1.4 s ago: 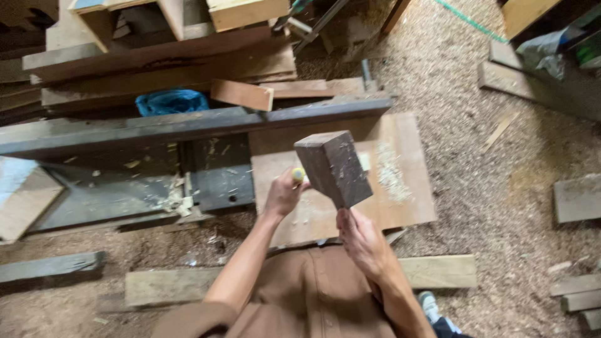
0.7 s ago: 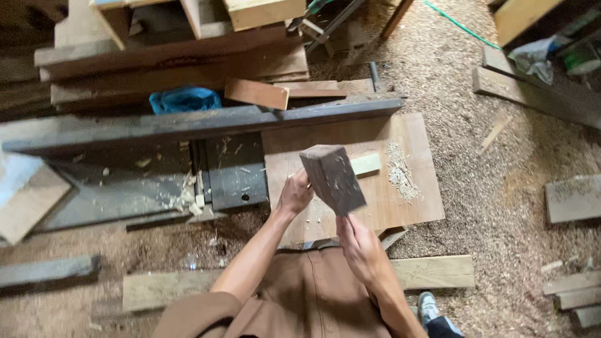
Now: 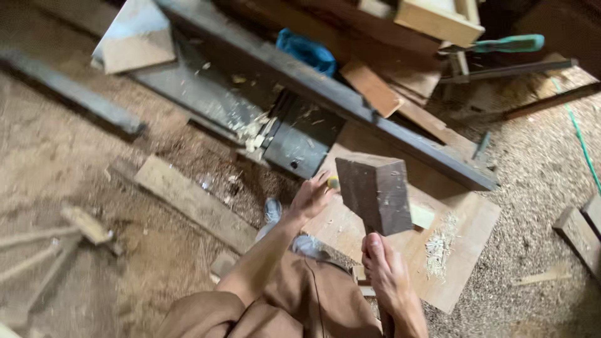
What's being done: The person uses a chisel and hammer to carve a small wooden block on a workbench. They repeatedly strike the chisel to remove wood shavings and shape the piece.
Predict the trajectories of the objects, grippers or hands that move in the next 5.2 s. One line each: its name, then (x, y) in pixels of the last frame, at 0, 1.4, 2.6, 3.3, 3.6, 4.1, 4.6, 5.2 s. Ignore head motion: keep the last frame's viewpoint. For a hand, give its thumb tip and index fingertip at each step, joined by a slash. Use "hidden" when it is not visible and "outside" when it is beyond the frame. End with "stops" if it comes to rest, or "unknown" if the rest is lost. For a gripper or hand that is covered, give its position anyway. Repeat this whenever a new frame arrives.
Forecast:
dark wooden mallet: (374, 200) (315, 169) (320, 169) (324, 168) (320, 172) (313, 170) (323, 165) (314, 166)
yellow-handled chisel: (331, 184) (305, 172) (309, 168) (306, 165) (308, 166) (308, 168) (308, 167) hidden
left hand: (337, 185)/(336, 166) (313, 163)/(315, 154) (312, 169)/(315, 163) (311, 169)/(313, 154) (314, 164)/(313, 165) (312, 169)/(316, 159) (314, 166)/(317, 157) (312, 172)/(314, 158)
right hand: (375, 234)/(362, 251) (326, 201)/(327, 226) (328, 202)/(327, 228) (330, 202)/(328, 226) (324, 202)/(323, 222) (321, 202)/(323, 226) (328, 199)/(324, 224) (323, 201)/(321, 227)

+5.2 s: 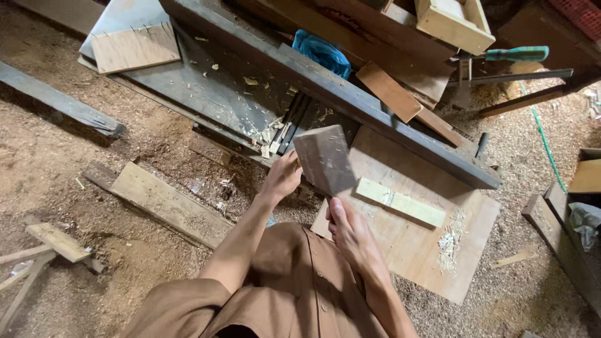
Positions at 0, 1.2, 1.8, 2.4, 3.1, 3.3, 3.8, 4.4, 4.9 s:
dark wooden mallet: (326, 165) (349, 167) (339, 159) (324, 152) (314, 162) (304, 152) (293, 148) (287, 139) (280, 142)
yellow-handled chisel: hidden (303, 148) (307, 156) (289, 154) (270, 156) (267, 147) (272, 148) (262, 142) hidden
left hand: (302, 167)/(305, 153) (308, 152)/(309, 148) (306, 158)/(309, 139) (296, 156)/(296, 151) (273, 149)/(275, 145) (270, 147)/(270, 142) (281, 151)/(289, 130) (268, 146)/(270, 127) (268, 152)/(271, 144)
right hand: (338, 200)/(331, 224) (356, 203)/(343, 223) (348, 191)/(339, 215) (335, 189)/(327, 212) (327, 192)/(319, 214) (317, 188)/(314, 214) (294, 179)/(284, 203) (288, 175)/(282, 198) (271, 179)/(257, 199)

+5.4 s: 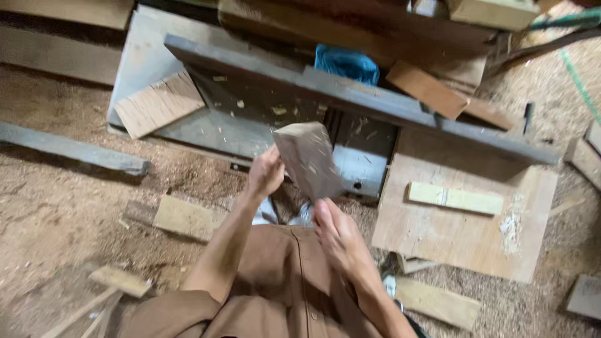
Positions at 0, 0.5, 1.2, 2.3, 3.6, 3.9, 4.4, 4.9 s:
dark wooden mallet: (311, 166) (310, 161) (301, 164) (318, 151) (289, 133) (296, 133) (287, 134) (292, 138)
yellow-handled chisel: hidden hidden (277, 153) (291, 145) (264, 125) (271, 125) (272, 135) (266, 132)
left hand: (285, 157)/(290, 141) (287, 154)/(288, 141) (285, 156)/(288, 143) (297, 155)/(300, 145) (273, 133)/(268, 128) (276, 136)/(271, 122) (278, 135)/(277, 127) (271, 139)/(265, 124)
right hand: (323, 202)/(320, 219) (321, 198)/(319, 215) (309, 203)/(307, 222) (326, 196)/(316, 213) (310, 174)/(309, 198) (312, 172)/(312, 195) (302, 172)/(305, 193) (306, 176)/(309, 194)

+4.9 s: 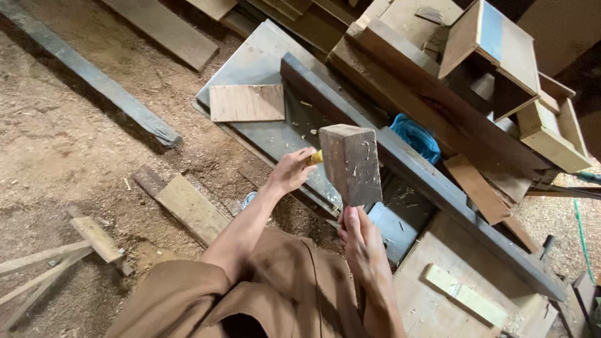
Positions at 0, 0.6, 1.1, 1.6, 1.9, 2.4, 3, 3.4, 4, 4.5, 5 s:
dark wooden mallet: (351, 171) (345, 172) (350, 177) (343, 175) (347, 174) (343, 169) (357, 196) (352, 190) (352, 201) (350, 221) (345, 201)
yellow-handled chisel: (315, 159) (311, 159) (310, 158) (307, 162) (308, 162) (304, 165) (316, 177) (314, 176) (310, 176) (306, 175) (307, 180)
left hand: (316, 167)/(318, 152) (312, 165)/(315, 154) (314, 166)/(318, 156) (309, 169)/(314, 154) (310, 169)/(313, 156) (309, 171)/(314, 159) (317, 181)/(328, 168) (318, 184)/(326, 172) (318, 181)/(327, 167) (315, 182)/(314, 174) (323, 187)/(328, 180)
right hand: (352, 207)/(344, 225) (348, 210)/(341, 230) (350, 213)/(337, 229) (347, 212)/(336, 231) (348, 210)/(333, 229) (345, 206)/(331, 227) (356, 231)/(339, 247) (355, 226)/(337, 247) (356, 241)/(336, 258) (348, 259)/(331, 279) (350, 236)/(337, 249)

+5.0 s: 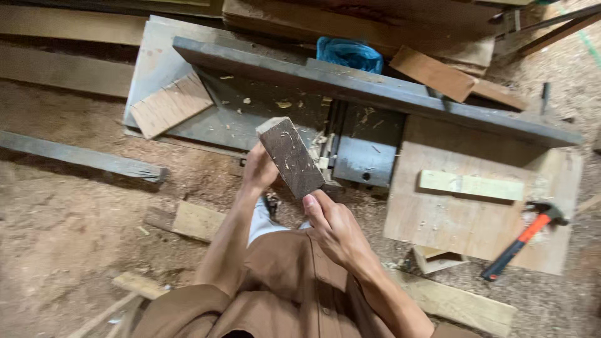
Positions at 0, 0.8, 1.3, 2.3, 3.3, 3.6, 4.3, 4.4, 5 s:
dark wooden mallet: (293, 162) (332, 178) (351, 191) (404, 198) (453, 199) (419, 192) (432, 192) (433, 183) (429, 174)
yellow-handled chisel: (271, 150) (276, 157) (293, 168) hidden (368, 165) (369, 166) (371, 166) (371, 166) hidden
left hand: (288, 150)/(288, 141) (272, 158)/(274, 151) (290, 171)/(298, 157) (366, 183)/(368, 170) (372, 172)/(372, 166) (370, 171)/(375, 165) (373, 170)/(375, 168) (370, 173)/(373, 165) (364, 170)/(372, 158)
right hand: (309, 196)/(310, 210) (329, 219)/(327, 221) (333, 230)/(325, 240) (427, 234)/(416, 245) (461, 231)/(442, 255) (436, 230)/(429, 251) (436, 220)/(428, 247) (441, 223)/(431, 243) (447, 211)/(441, 236)

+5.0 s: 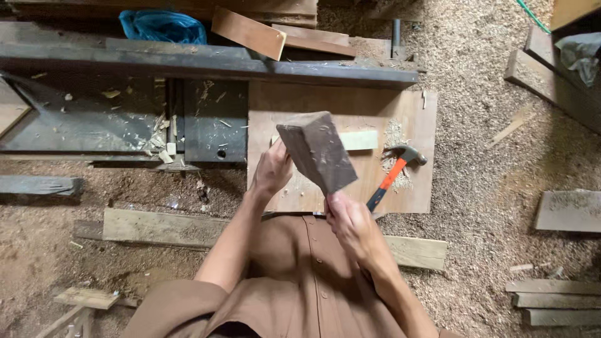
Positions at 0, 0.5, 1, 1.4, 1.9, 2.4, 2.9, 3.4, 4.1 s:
dark wooden mallet: (319, 157) (318, 163) (327, 168) (316, 163) (319, 161) (324, 163) (328, 153) (323, 161) (326, 160)
right hand: (338, 197)/(340, 223) (337, 203)/(336, 226) (327, 214)/(331, 224) (334, 204)/(332, 226) (321, 212)/(331, 217) (335, 201)/(334, 226) (339, 190)/(330, 215) (334, 200)/(328, 224) (336, 198)/(330, 222)

